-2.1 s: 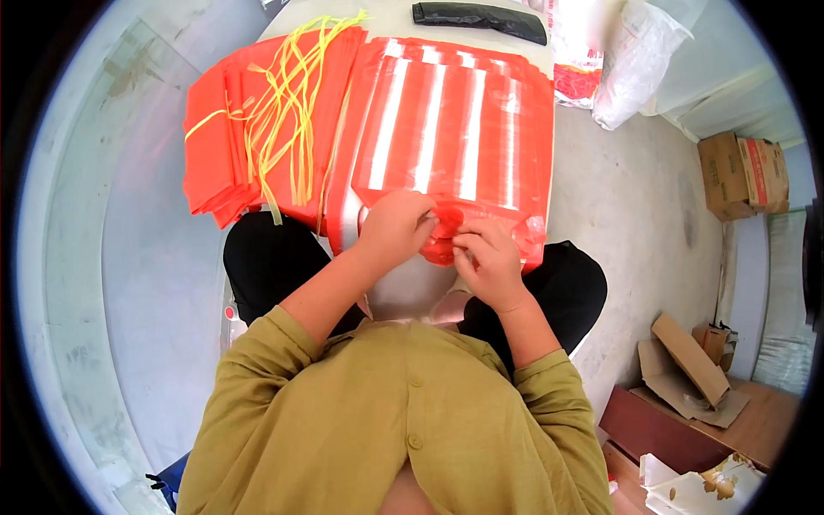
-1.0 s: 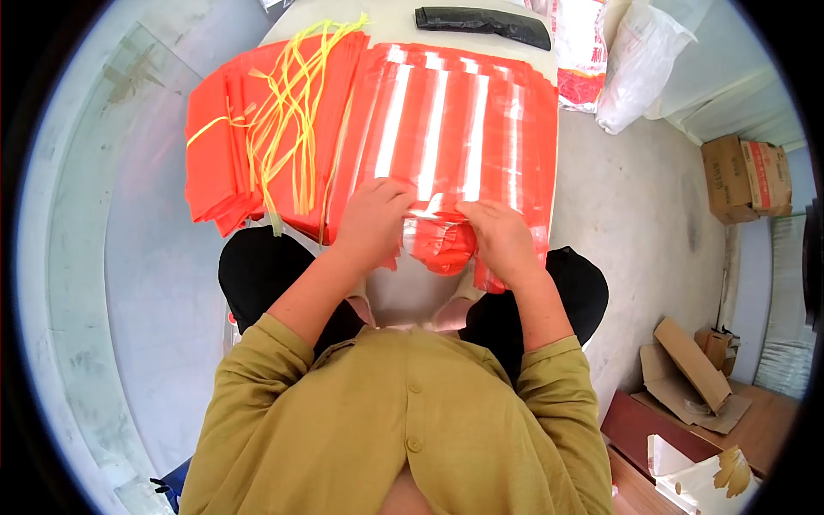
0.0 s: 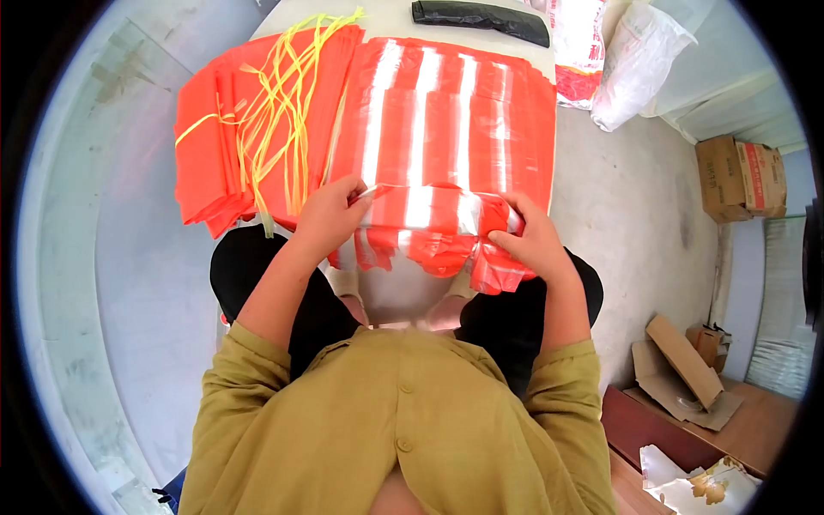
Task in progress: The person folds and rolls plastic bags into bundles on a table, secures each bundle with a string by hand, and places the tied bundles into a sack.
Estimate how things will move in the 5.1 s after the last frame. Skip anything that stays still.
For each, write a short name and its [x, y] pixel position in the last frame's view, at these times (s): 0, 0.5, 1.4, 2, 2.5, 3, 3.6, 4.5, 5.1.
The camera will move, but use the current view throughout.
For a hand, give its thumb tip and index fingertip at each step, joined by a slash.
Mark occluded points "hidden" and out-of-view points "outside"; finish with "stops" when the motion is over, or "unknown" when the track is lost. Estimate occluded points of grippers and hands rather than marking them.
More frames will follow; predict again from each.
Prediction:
red and white striped plastic bag bundle: [435, 161] [441, 171] [436, 165] [434, 168] [434, 169] [435, 168] [440, 171] [446, 192] [446, 192]
left hand: [369, 199]/[362, 196] [366, 209]/[360, 206] [368, 206]/[361, 203] [366, 210]/[361, 206] [367, 210]/[361, 208] [370, 206]/[364, 194] [356, 230]/[373, 203] [362, 189]/[361, 195] [360, 196]/[362, 161]
right hand: [495, 228]/[498, 204] [516, 241]/[519, 230] [444, 209]/[447, 177] [438, 219]/[450, 196] [449, 217]/[459, 199] [483, 245]/[477, 217] [493, 248]/[486, 212] [524, 223]/[530, 204] [523, 218]/[523, 200]

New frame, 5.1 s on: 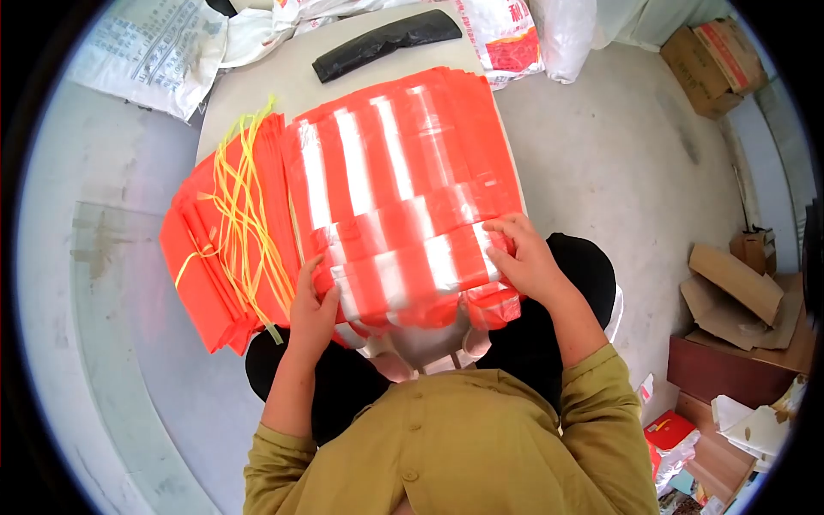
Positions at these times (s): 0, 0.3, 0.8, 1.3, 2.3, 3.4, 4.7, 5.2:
red and white striped plastic bag bundle: [406, 257] [403, 260] [405, 260] [412, 258] [401, 240] [413, 280] [408, 252] [411, 250]
left hand: [334, 290]/[323, 258] [331, 280]/[323, 255] [331, 276]/[326, 265] [394, 308]/[402, 263] [381, 272]/[381, 220] [397, 334]/[387, 297] [390, 331]/[399, 283] [402, 327]/[418, 283]
right hand: [492, 249]/[487, 229] [490, 247]/[485, 222] [488, 244]/[487, 224] [444, 300]/[429, 256] [433, 255]/[414, 220] [454, 293]/[443, 272] [416, 259]/[417, 244] [407, 279]/[389, 243]

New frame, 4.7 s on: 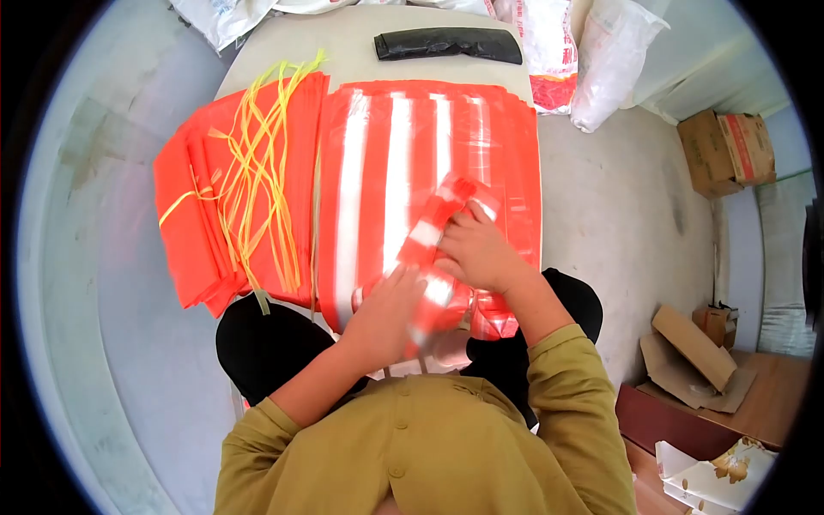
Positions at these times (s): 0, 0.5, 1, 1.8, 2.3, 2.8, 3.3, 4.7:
red and white striped plastic bag bundle: [435, 251] [442, 250] [434, 275] [442, 273] [441, 319] [440, 298] [433, 309] [452, 306]
left hand: [398, 325]/[420, 279] [416, 323]/[444, 284] [368, 325]/[368, 307] [402, 332]/[402, 317] [418, 360]/[417, 337] [428, 370]/[433, 346] [416, 374]/[410, 330] [297, 274]/[289, 273]
right hand: [441, 260]/[444, 245] [427, 277]/[419, 238] unknown

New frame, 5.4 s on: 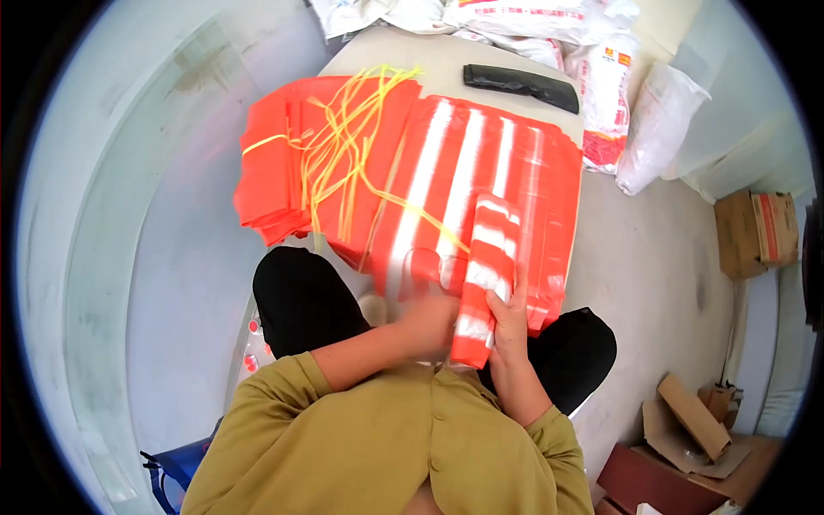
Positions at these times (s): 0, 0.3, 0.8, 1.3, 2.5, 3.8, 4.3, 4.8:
red and white striped plastic bag bundle: [487, 277] [515, 264] [527, 246] [545, 240] [558, 243] stops
yellow string: [418, 212] [426, 219] [458, 219] [475, 216] [516, 228] [513, 228] [511, 233] [500, 230]
left hand: [467, 328]/[466, 316] [476, 256]/[489, 255] [508, 244]/[501, 230] [504, 247]/[496, 234] [512, 232]/[523, 206] [502, 223]/[496, 227] [487, 223]/[474, 225] [491, 219]/[481, 216]
right hand: [486, 292]/[513, 262] [500, 281]/[539, 247] [564, 270]/[572, 243] [564, 251]/[562, 247] [507, 235]/[502, 229] [527, 234]/[527, 233] [537, 236]/[533, 237] [512, 235]/[512, 237]

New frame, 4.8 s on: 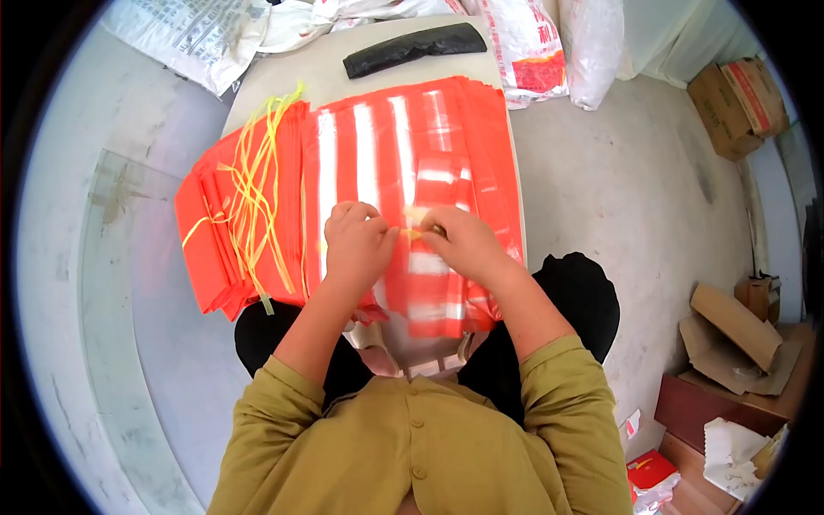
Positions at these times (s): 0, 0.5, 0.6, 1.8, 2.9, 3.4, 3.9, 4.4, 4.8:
red and white striped plastic bag bundle: [436, 247] [436, 247] [436, 247] [436, 247] [378, 309] [376, 338] [388, 348] [655, 352] [572, 373]
yellow string: [411, 233] [421, 238] [425, 239] [427, 237] [394, 266] [400, 300] [396, 304] [658, 313] [568, 360]
left hand: [395, 226]/[386, 226] [417, 236]/[422, 222] [422, 236]/[425, 222] [419, 232]/[419, 238] [367, 282]/[398, 272] [378, 292]/[398, 293] [368, 297]/[385, 291] [408, 323]/[433, 322] [406, 333]/[418, 334]
right hand: [424, 234]/[429, 233] [426, 234]/[421, 229] [427, 232]/[421, 225] [435, 245]/[427, 238] [441, 257]/[441, 218] [421, 367]/[414, 320] [414, 361]/[413, 317] [632, 376]/[658, 336] [542, 384]/[553, 365]

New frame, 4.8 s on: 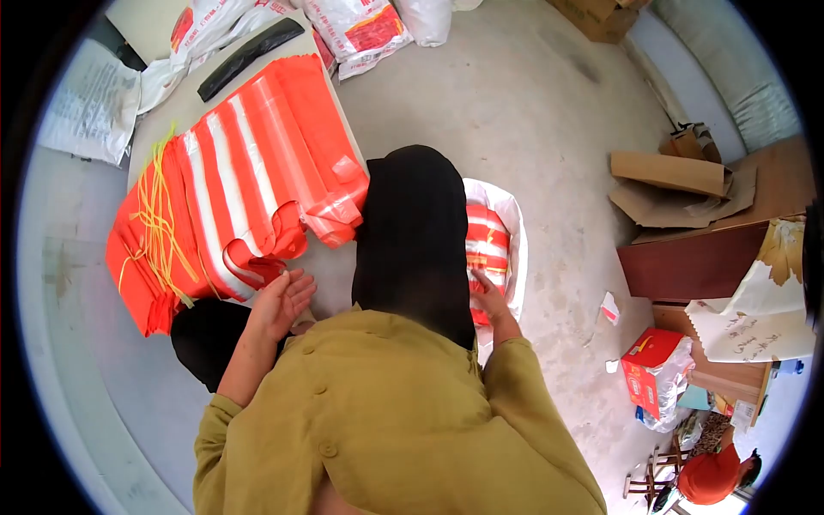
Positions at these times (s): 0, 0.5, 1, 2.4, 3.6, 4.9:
left hand: [285, 270]/[300, 271] [297, 269]/[308, 270] [299, 276]/[310, 277] [272, 261]/[250, 224] [176, 248]/[183, 236] [206, 294]/[196, 271]
right hand: [470, 292]/[474, 270] [456, 285]/[462, 268] [452, 274]/[446, 254] [347, 296]/[330, 279] [248, 196]/[247, 200] [216, 305]/[202, 303]

